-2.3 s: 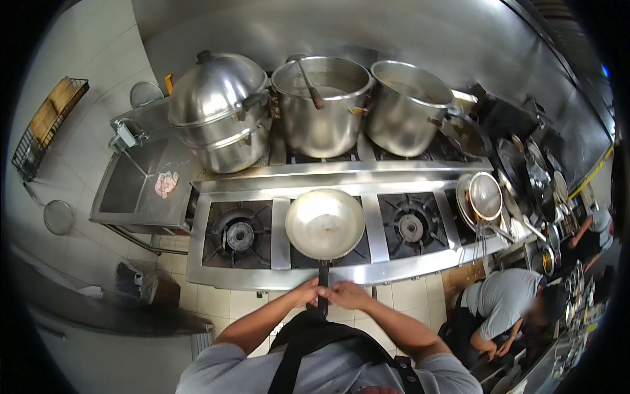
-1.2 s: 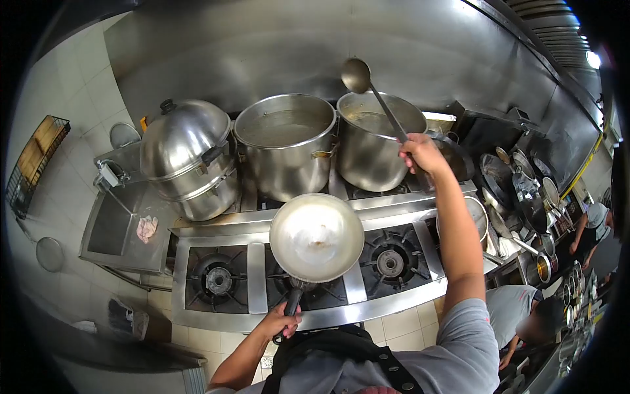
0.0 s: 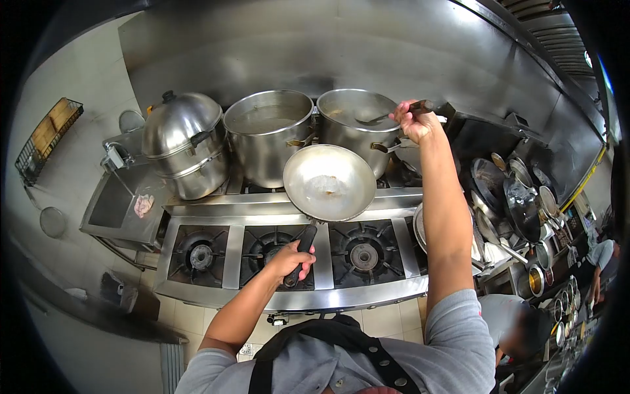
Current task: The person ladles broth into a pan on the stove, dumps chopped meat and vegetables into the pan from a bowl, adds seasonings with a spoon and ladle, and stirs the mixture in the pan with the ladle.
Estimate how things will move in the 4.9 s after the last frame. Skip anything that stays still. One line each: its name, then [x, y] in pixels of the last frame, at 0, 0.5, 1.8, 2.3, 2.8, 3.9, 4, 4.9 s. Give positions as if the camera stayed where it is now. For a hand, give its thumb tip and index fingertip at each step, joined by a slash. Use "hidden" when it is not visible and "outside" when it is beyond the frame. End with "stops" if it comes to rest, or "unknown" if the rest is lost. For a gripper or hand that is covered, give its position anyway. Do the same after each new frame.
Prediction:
silver pan with black handle: [330, 183] [320, 178] [294, 170] [321, 110] [330, 116] [286, 178] [290, 177] [282, 231]
long metal ladle with wooden handle: [389, 116] [354, 160] [317, 172] [380, 91] [396, 91] [378, 118] [374, 117] [377, 148]
left hand: [314, 259]/[311, 251] [303, 250]/[303, 244] [277, 245]/[278, 238] [323, 164]/[319, 162] [327, 170]/[325, 168] [276, 258]/[273, 250] [278, 257]/[276, 249] [284, 301]/[282, 294]
right hand: [404, 103]/[391, 112] [394, 157]/[372, 164] [377, 174]/[343, 184] [415, 79]/[388, 94] [406, 82]/[400, 89] [393, 104]/[383, 115] [394, 101]/[381, 114] [381, 176]/[382, 174]

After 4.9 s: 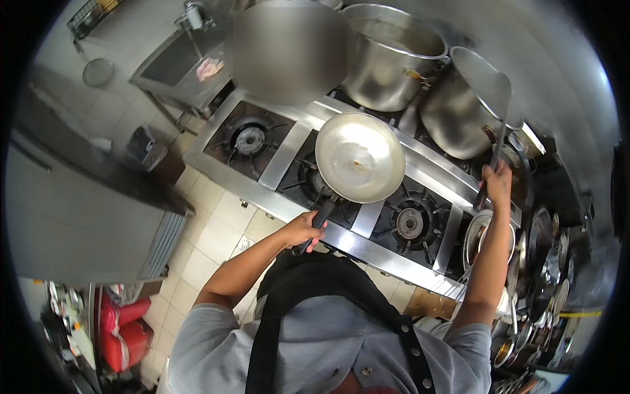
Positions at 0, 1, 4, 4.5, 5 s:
silver pan with black handle: [360, 158] [338, 163] stops
long metal ladle with wooden handle: [501, 138] [387, 105] hidden hidden hidden
large round mesh strainer: [97, 73] hidden hidden hidden [94, 89]
left hand: [324, 235]/[324, 226] [240, 229]/[248, 219] unknown
right hand: [487, 166]/[488, 165] [384, 147]/[372, 154] unknown

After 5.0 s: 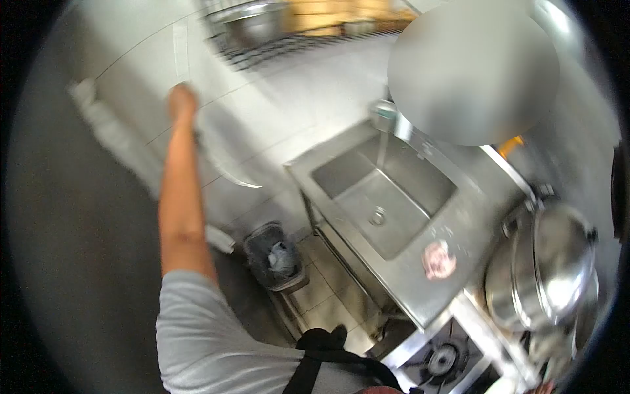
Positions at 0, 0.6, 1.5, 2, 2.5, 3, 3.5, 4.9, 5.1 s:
large round mesh strainer: [226, 158] [419, 322] outside outside hidden hidden hidden hidden hidden
left hand: [185, 89]/[181, 88] [480, 230]/[463, 212] outside outside unknown

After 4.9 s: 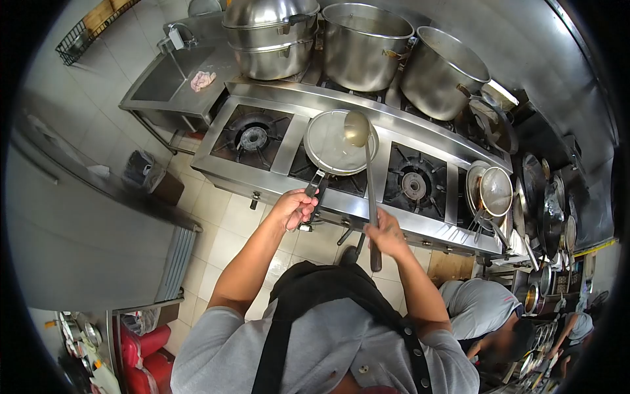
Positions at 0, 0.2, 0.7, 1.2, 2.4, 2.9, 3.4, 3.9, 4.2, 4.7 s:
long metal ladle with wooden handle: [371, 182] [377, 180] [495, 73] [474, 68] [465, 80] [378, 165] [429, 144] [483, 62] [475, 64] [484, 63]
large round mesh strainer: [343, 140] [346, 140] [363, 128] [363, 128] [353, 126] [340, 132] [353, 125] [360, 115] stops
left hand: [309, 200]/[314, 194] [316, 198]/[321, 192] [332, 193]/[338, 184] [333, 194]/[337, 186] [321, 186]/[328, 178] [312, 187]/[318, 181] [318, 187]/[326, 180] [331, 182]/[337, 174] stops
right hand: [368, 227]/[370, 217] [388, 234]/[392, 212] [497, 97]/[494, 97] [483, 59]/[478, 62] [498, 91]/[471, 88] [377, 193]/[375, 189] [446, 200]/[435, 181] [481, 73]/[482, 77] [480, 60]/[481, 63] [503, 61]/[489, 65]

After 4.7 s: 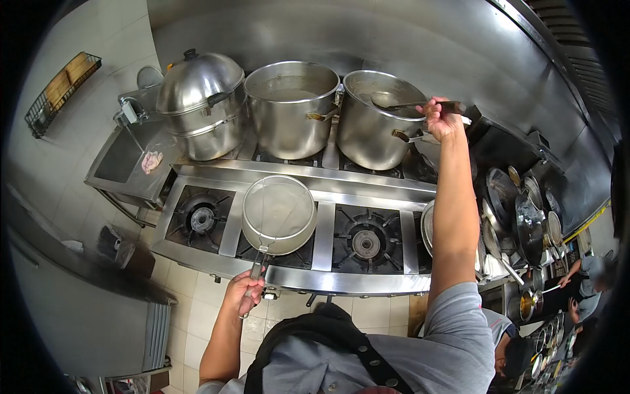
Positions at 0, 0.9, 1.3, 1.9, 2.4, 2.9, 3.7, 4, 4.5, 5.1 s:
long metal ladle with wooden handle: [411, 105] [361, 150] [294, 248] [339, 235] [411, 112] [406, 108] [407, 96] [356, 154] [284, 252] [313, 249]
large round mesh strainer: [279, 207] [263, 212] [258, 222] [266, 219] [276, 202] [269, 204] [269, 208] [262, 212] [251, 224] [253, 217]
left hand: [255, 281]/[262, 270] [243, 277]/[251, 269] [242, 278]/[249, 272] [243, 279]/[251, 272] [252, 277]/[259, 265] [250, 279]/[257, 267] [246, 277]/[253, 268] [243, 275]/[250, 268] [236, 276]/[242, 270] [233, 277]/[242, 268]
right hand: [434, 95]/[419, 104] [410, 153]/[376, 158] [304, 268]/[301, 265] [358, 286]/[351, 263] [413, 122]/[414, 127] [422, 95]/[416, 100] [438, 85]/[418, 96] [404, 153]/[371, 160] [290, 275]/[293, 274] [324, 299]/[321, 284]

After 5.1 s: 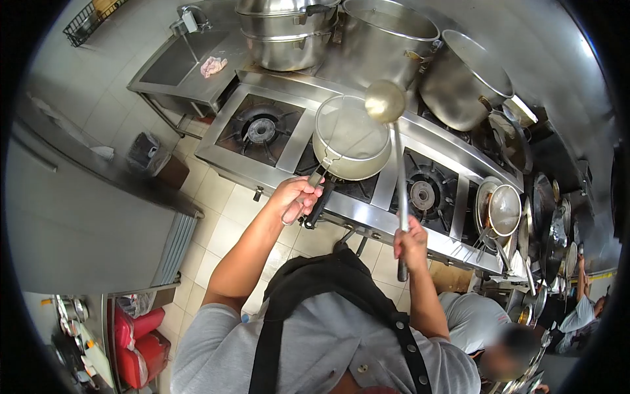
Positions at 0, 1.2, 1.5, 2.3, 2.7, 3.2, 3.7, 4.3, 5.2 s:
long metal ladle with wooden handle: [402, 177] [467, 63] [459, 47] [406, 174] [378, 182] [376, 189] [388, 202] [412, 196] [404, 178]
large round mesh strainer: [352, 127] [376, 101] [375, 91] [378, 83] [373, 92] [359, 97] [349, 102] [324, 108] [360, 127]
left hand: [312, 188]/[322, 181] [340, 179]/[348, 167] [343, 177]/[349, 163] [325, 161]/[338, 146] [316, 164]/[334, 153] [312, 167]/[326, 155] [305, 170]/[315, 162] [296, 170]/[301, 163] [317, 187]/[328, 180]
right hand: [400, 233]/[398, 216] [469, 81]/[460, 71] [459, 64]/[451, 56] [415, 213]/[409, 203] [392, 219]/[388, 211] [396, 221]/[387, 215] [411, 230]/[398, 225] [442, 232]/[426, 222] [406, 221]/[402, 210]

